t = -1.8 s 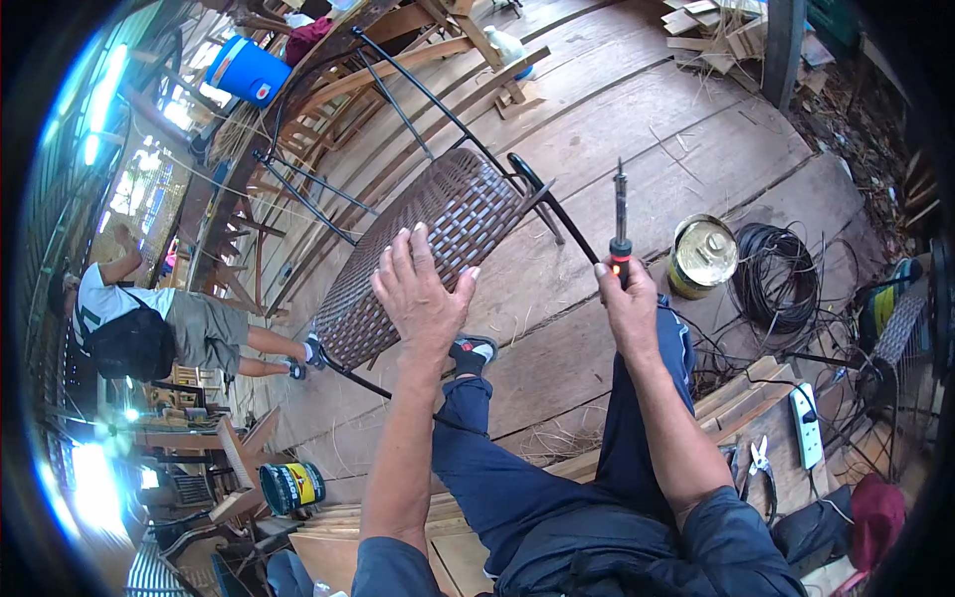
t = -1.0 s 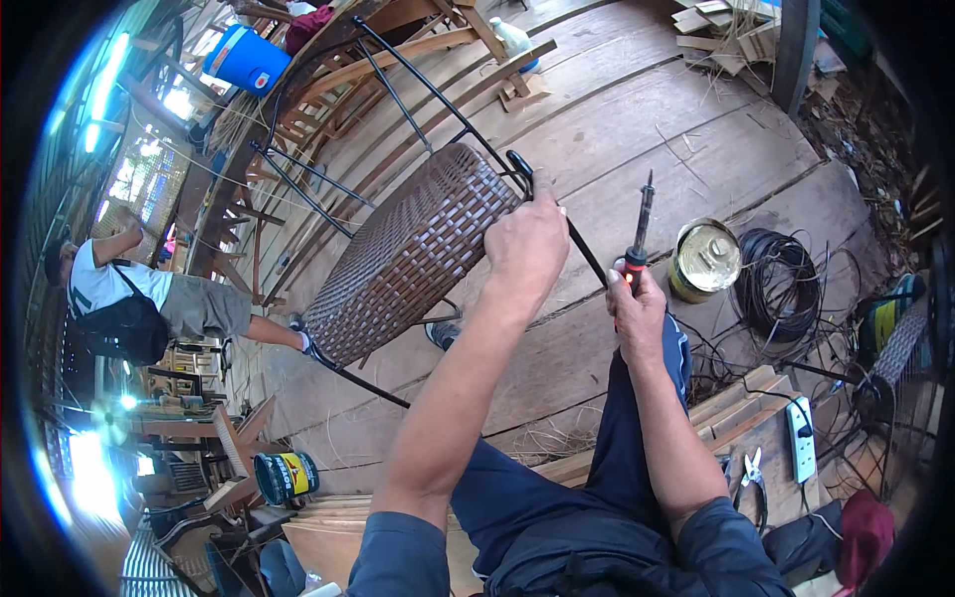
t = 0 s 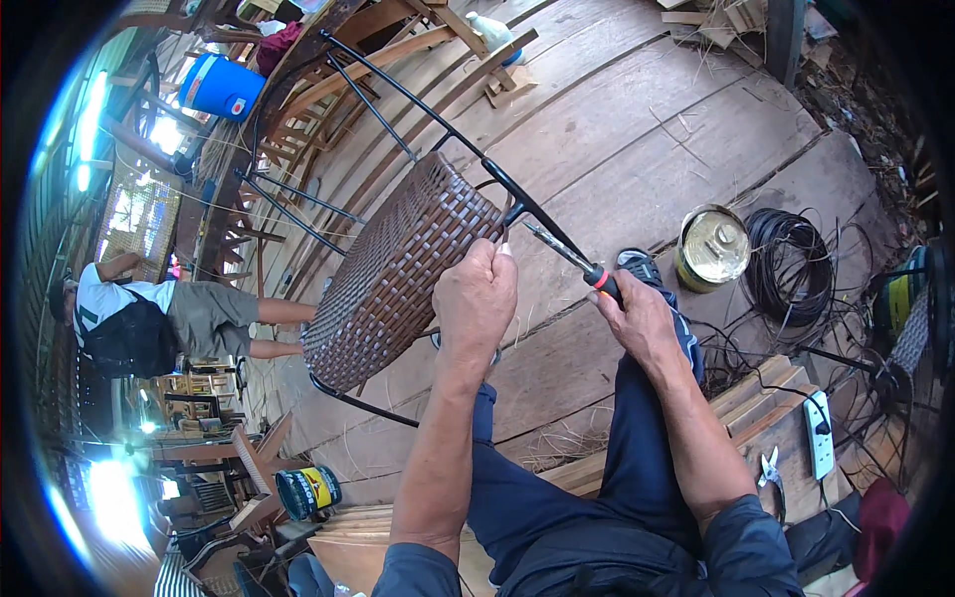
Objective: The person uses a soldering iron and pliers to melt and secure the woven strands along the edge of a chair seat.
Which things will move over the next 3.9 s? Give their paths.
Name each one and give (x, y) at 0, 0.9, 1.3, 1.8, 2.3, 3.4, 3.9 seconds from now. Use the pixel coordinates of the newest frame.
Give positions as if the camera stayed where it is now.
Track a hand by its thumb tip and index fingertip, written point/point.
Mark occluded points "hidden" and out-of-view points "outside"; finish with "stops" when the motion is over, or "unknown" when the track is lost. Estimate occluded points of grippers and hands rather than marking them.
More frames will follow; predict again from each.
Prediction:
left hand: (500, 252)/(494, 270) (492, 260)/(487, 288) (514, 251)/(506, 261) (501, 258)/(505, 256) (497, 257)/(501, 261) stops
right hand: (596, 296)/(615, 295) (582, 302)/(601, 294) (601, 290)/(617, 286) (588, 307)/(602, 301) (585, 306)/(604, 301) (582, 304)/(598, 297) (581, 307)/(596, 297)

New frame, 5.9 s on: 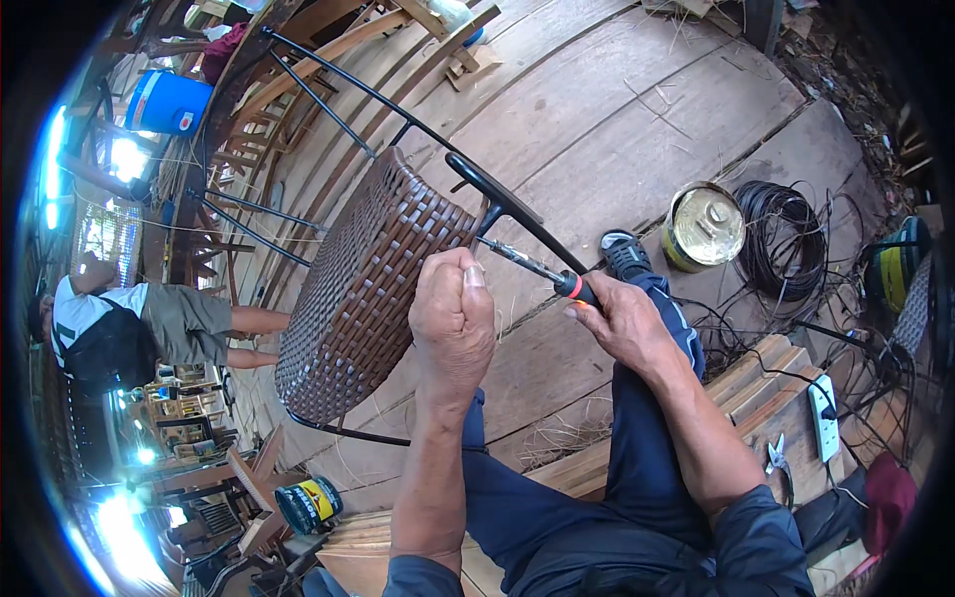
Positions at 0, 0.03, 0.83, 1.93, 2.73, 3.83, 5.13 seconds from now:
soldering iron with red and black handle: (564, 281) (563, 280) (640, 250) (572, 284) (570, 284) (580, 288) (470, 437)
left hand: (468, 269)/(477, 274) (469, 271)/(476, 275) (473, 256)/(424, 194) (449, 246)/(415, 171) unknown
right hand: (571, 310)/(583, 295) (570, 310)/(582, 294) (620, 272)/(625, 265) (573, 311)/(595, 302) (573, 311)/(595, 304) (581, 314)/(599, 300) (470, 469)/(478, 463)

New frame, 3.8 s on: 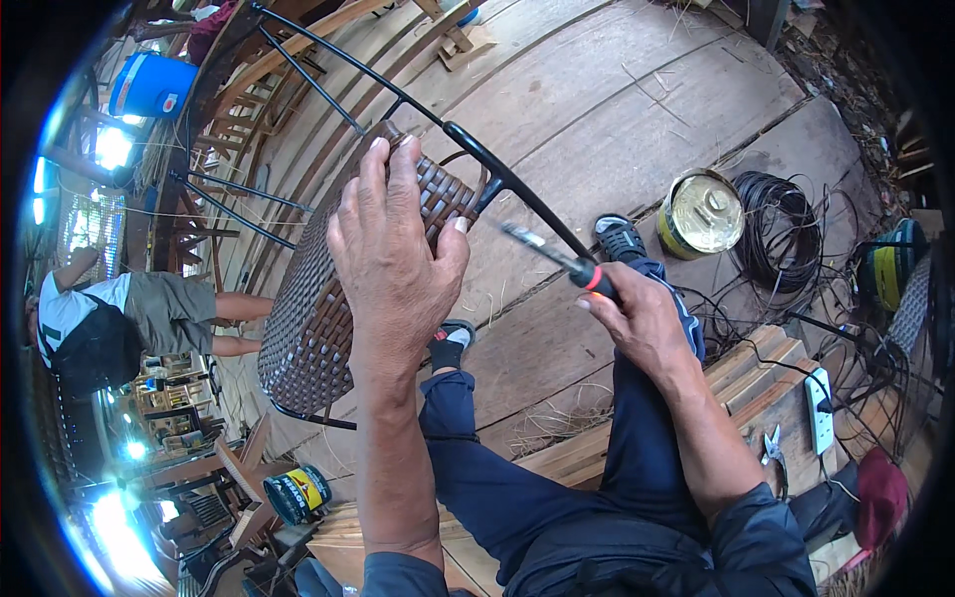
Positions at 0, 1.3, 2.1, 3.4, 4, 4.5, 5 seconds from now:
soldering iron with red and black handle: (580, 272) (463, 428) (457, 386) (440, 390) stops
left hand: (448, 225)/(411, 142) (360, 414)/(355, 409) (353, 394)/(355, 390) (353, 398)/(354, 402) stops
right hand: (582, 299)/(600, 284) (464, 461)/(472, 454) (458, 416)/(471, 403) (442, 419)/(452, 412) stops

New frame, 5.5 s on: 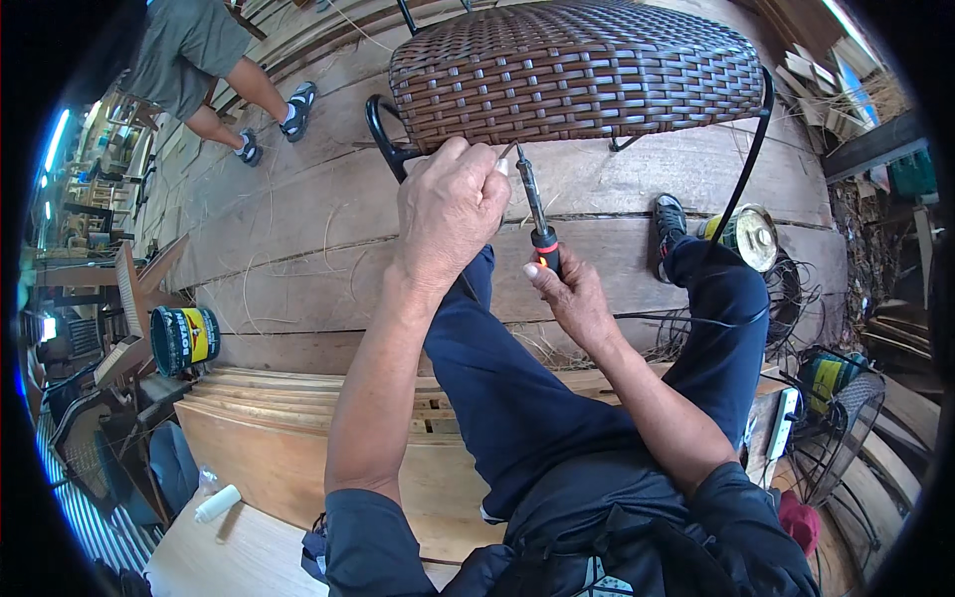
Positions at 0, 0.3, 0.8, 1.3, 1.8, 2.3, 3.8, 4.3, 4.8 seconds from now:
soldering iron with red and black handle: (543, 234) (544, 234) (541, 236) (541, 235) (544, 237) (553, 248) (485, 305) (473, 302) (462, 311)
left hand: (488, 172)/(484, 175) (496, 169)/(492, 152) (488, 166)/(490, 153) (487, 164)/(484, 155) (485, 169)/(481, 171) (498, 162)/(497, 170) (516, 303)/(518, 287) (500, 302)/(507, 305) (493, 310)/(495, 316)
right hand: (523, 267)/(533, 268) (522, 269)/(532, 270) (521, 269)/(529, 271) (522, 269)/(532, 272) (524, 272)/(533, 273) (533, 279)/(542, 280) (551, 327)/(540, 293) (800, 371)/(802, 366) (714, 449)/(719, 450)

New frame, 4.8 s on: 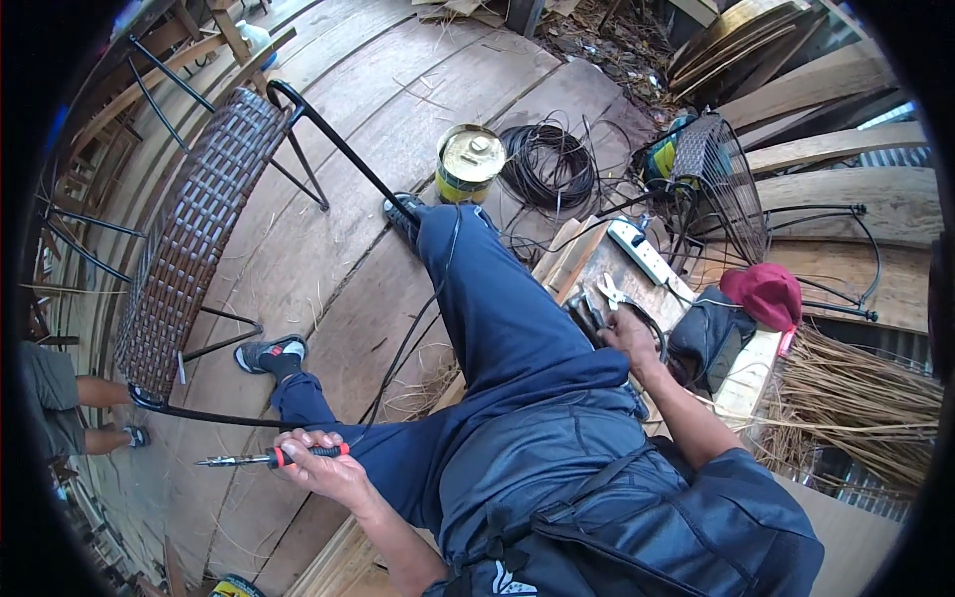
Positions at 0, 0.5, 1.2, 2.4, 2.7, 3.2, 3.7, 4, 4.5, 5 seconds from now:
soldering iron with red and black handle: (270, 457) (270, 462) (306, 425) (299, 419) (302, 414) (299, 397) (288, 373) (281, 370) stops
cutting pliers with yellowish handles: (595, 318) (602, 325) (630, 292) (273, 353) (269, 347) (257, 342) stops
left hand: (282, 441)/(295, 439) (282, 445)/(297, 445) (323, 413)/(318, 408) (315, 406)/(309, 406) (316, 404)/(311, 404) (312, 395)/(301, 397) (304, 374)/(293, 379) (298, 370)/(285, 376) stops
right hand: (606, 328)/(612, 323) (621, 334)/(620, 326) (636, 282)/(634, 284) (294, 389)/(287, 376) (287, 385)/(280, 370) (262, 378)/(282, 370) (259, 367)/(275, 371) stops

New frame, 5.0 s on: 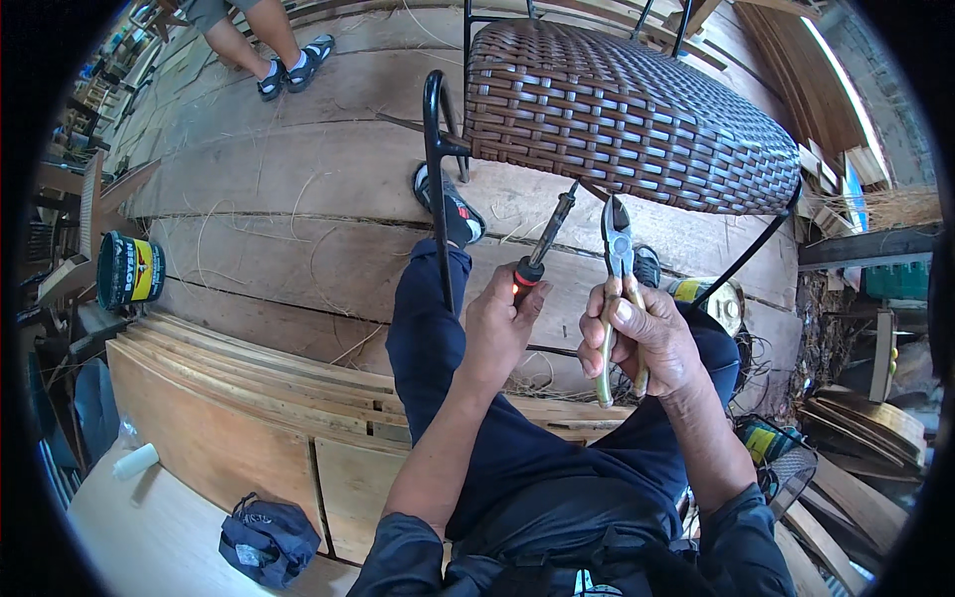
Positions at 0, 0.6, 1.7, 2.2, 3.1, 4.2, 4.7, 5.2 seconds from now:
soldering iron with red and black handle: (530, 267) (529, 265) (532, 263) (535, 262) (508, 294) (460, 311) (448, 348) (459, 341)
cutting pliers with yellowish handles: (618, 267) (617, 267) (620, 267) (619, 270) (627, 271) (692, 297) (570, 238) (597, 218)
left hand: (546, 288)/(525, 272) (542, 283)/(524, 272) (546, 280)/(527, 269) (548, 279)/(531, 266) (525, 308)/(510, 298) (498, 326)/(491, 328) (477, 351)/(474, 352) (480, 348)/(476, 346)
right hand: (620, 304)/(595, 310) (618, 304)/(592, 312) (621, 305)/(594, 312) (626, 307)/(598, 310) (622, 304)/(608, 309) (654, 320)/(659, 314) (552, 254)/(558, 257) (569, 241)/(572, 249)

